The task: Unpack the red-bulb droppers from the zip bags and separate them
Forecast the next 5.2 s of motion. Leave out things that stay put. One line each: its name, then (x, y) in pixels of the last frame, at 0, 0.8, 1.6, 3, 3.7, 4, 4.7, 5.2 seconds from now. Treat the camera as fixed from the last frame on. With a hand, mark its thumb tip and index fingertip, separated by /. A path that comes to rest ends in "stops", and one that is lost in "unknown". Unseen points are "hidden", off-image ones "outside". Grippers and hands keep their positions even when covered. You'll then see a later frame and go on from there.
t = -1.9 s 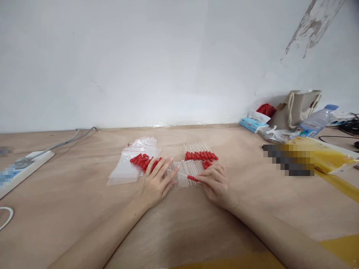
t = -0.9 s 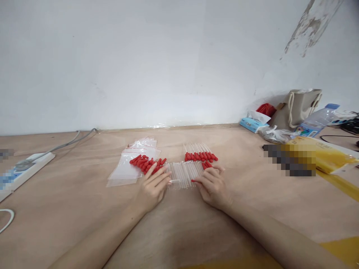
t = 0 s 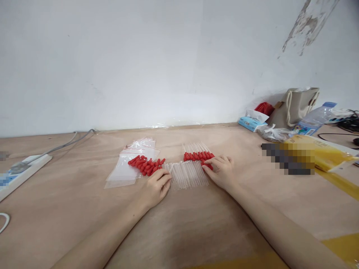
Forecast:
red rubber dropper bulb: hidden (193, 157) (195, 165) (188, 190) (219, 160) (215, 165) (214, 167) hidden
clear glass dropper tube: hidden (189, 149) (184, 163) (181, 190) (165, 166) (165, 175) hidden hidden
left hand: (169, 180)/(173, 179) (173, 188)/(176, 176) (169, 182)/(173, 168) (177, 189)/(178, 189) (159, 175)/(165, 166) (163, 177)/(167, 176) (168, 183)/(170, 176) (169, 183)/(170, 177)
right hand: (206, 165)/(206, 164) (194, 158)/(195, 158) (201, 167)/(198, 165) (193, 189)/(191, 190) (218, 161)/(217, 157) (215, 164)/(217, 164) (218, 160)/(217, 164) (195, 159)/(199, 163)

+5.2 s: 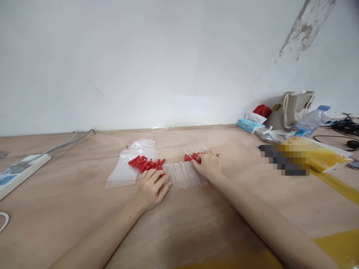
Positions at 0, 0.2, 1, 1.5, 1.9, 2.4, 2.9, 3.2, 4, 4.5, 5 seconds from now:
red rubber dropper bulb: (195, 156) (195, 155) (187, 186) (197, 179) (219, 157) (216, 163) (214, 168) (214, 168) hidden hidden hidden
clear glass dropper tube: (191, 149) (190, 150) (179, 186) (174, 179) (167, 166) (169, 176) hidden hidden hidden hidden hidden
red rubber dropper bulb: hidden hidden hidden hidden hidden hidden hidden (211, 156) (209, 154) (185, 182) (184, 189)
clear glass dropper tube: hidden hidden hidden hidden hidden hidden hidden (205, 148) (201, 146) (175, 180) (178, 189)
left hand: (169, 183)/(170, 177) (168, 183)/(171, 176) (175, 186)/(177, 186) (167, 183)/(173, 180) (162, 176)/(170, 168) (173, 184)/(175, 174) (171, 182)/(174, 172) (171, 182)/(174, 174) (165, 177)/(164, 163) (173, 181)/(177, 174) (175, 188)/(178, 187)
right hand: (194, 159)/(198, 163) (196, 158)/(199, 163) (190, 186)/(190, 186) (201, 179)/(198, 179) (220, 159)/(221, 155) (215, 164)/(216, 164) (217, 163)/(216, 166) (216, 158)/(215, 159) (212, 153)/(210, 157) (192, 184)/(188, 182) (187, 190)/(188, 190)

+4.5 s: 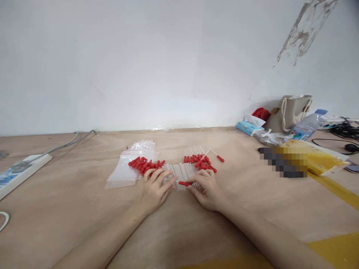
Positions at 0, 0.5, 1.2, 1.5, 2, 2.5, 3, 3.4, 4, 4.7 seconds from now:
red rubber dropper bulb: (185, 183) (184, 191) (215, 162) (216, 167) hidden hidden hidden hidden hidden hidden
clear glass dropper tube: (174, 181) (178, 191) (166, 166) (168, 176) hidden hidden hidden hidden hidden hidden
red rubber dropper bulb: (198, 164) (198, 164) (198, 164) (198, 164) (197, 163) (199, 160) (192, 181) (188, 188) (187, 192) (220, 158)
clear glass dropper tube: (205, 155) (205, 155) (205, 155) (205, 155) (205, 153) (194, 165) (179, 182) (178, 188) (179, 190) (175, 166)
left hand: (172, 183)/(177, 176) (175, 189)/(177, 189) (161, 175)/(169, 165) (165, 177)/(170, 176) (176, 189)/(176, 175) (173, 183)/(175, 175) (173, 182)/(177, 177) (172, 185)/(173, 186) (171, 187)/(173, 189) (166, 174)/(175, 169)
right hand: (192, 186)/(188, 183) (186, 192)/(187, 192) (217, 163)/(218, 163) (215, 163)/(216, 167) (200, 169)/(195, 162) (201, 162)/(197, 159) (198, 183)/(194, 180) (189, 189)/(188, 188) (191, 191)/(191, 194) (220, 158)/(220, 156)

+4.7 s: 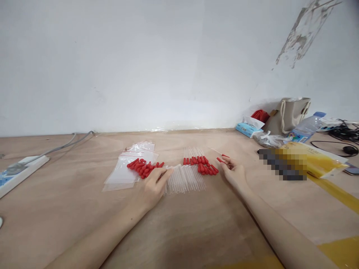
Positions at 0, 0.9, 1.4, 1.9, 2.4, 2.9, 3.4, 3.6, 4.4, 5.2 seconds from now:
red rubber dropper bulb: (225, 157) (227, 157) (225, 157) (228, 154) (187, 185) (186, 191) (203, 180) (212, 163) (212, 166) hidden
clear glass dropper tube: (216, 151) (218, 152) (217, 151) (219, 147) (178, 186) (177, 191) (166, 184) (172, 175) (186, 171) hidden
left hand: (164, 177)/(174, 171) (192, 189)/(190, 181) (197, 197)/(192, 176) (188, 194)/(188, 174) (170, 189)/(176, 183) (170, 190)/(174, 191) (160, 189)/(165, 187) (157, 186)/(168, 177) (197, 190)/(193, 181) (189, 190)/(192, 177)
right hand: (219, 160)/(220, 158) (223, 157)/(224, 155) (222, 157)/(222, 155) (229, 156)/(225, 153) (195, 187)/(186, 183) (191, 191)/(189, 191) (205, 183)/(201, 181) (215, 167)/(211, 160) (213, 165)/(213, 166) (203, 158)/(208, 164)

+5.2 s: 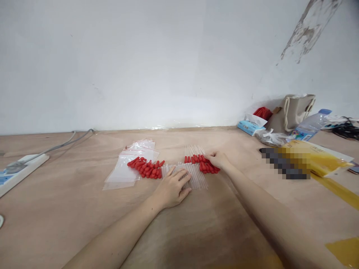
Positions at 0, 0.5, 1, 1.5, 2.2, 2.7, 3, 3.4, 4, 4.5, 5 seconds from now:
red rubber dropper bulb: (206, 158) (210, 155) (189, 188) (186, 193) (210, 160) (217, 161) (219, 166) hidden hidden hidden hidden
clear glass dropper tube: (202, 151) (203, 146) (179, 188) (179, 193) (166, 175) (185, 166) (187, 173) hidden hidden hidden hidden
left hand: (190, 189)/(193, 176) (174, 189)/(178, 177) (177, 190)/(182, 184) (176, 193)/(179, 192) (157, 183)/(163, 174) (185, 172)/(188, 175) (196, 185)/(192, 181) (184, 195)/(184, 186) (190, 194)/(189, 177) (189, 190)/(189, 173) (187, 190)/(189, 174)
right hand: (204, 156)/(209, 162) (207, 150)/(210, 156) (191, 189)/(187, 184) (193, 192)/(189, 193) (213, 163)/(210, 159) (217, 161)/(219, 162) (218, 161)/(219, 165) (216, 158)/(217, 161) (210, 155)/(212, 158) (210, 154)/(212, 159) (214, 146)/(213, 155)

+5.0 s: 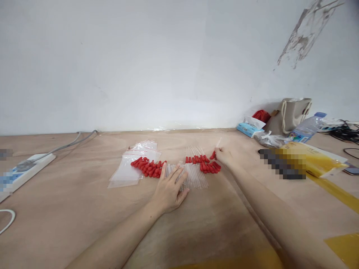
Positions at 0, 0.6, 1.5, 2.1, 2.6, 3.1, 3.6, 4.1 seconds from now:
red rubber dropper bulb: (213, 155) (193, 191) (198, 194) (220, 158) (214, 163) hidden hidden hidden
clear glass dropper tube: (218, 144) (188, 190) (189, 193) (182, 166) (186, 174) hidden hidden hidden
red rubber dropper bulb: hidden hidden hidden hidden (206, 158) (207, 158) (207, 151) (194, 193)
clear glass dropper tube: hidden hidden hidden hidden hidden (204, 150) (205, 140) (187, 191)
left hand: (188, 188)/(190, 173) (182, 187)/(188, 185) (178, 189)/(180, 189) (180, 173)/(184, 174) (193, 186)/(191, 179) (177, 188)/(180, 186) (176, 189)/(181, 183) (183, 190)/(187, 187)
right hand: (215, 147)/(213, 155) (195, 191)/(192, 189) (202, 192)/(203, 195) (223, 158)/(225, 158) (216, 164)/(218, 165) (207, 153)/(211, 158) (206, 148)/(207, 153) (194, 192)/(192, 190)

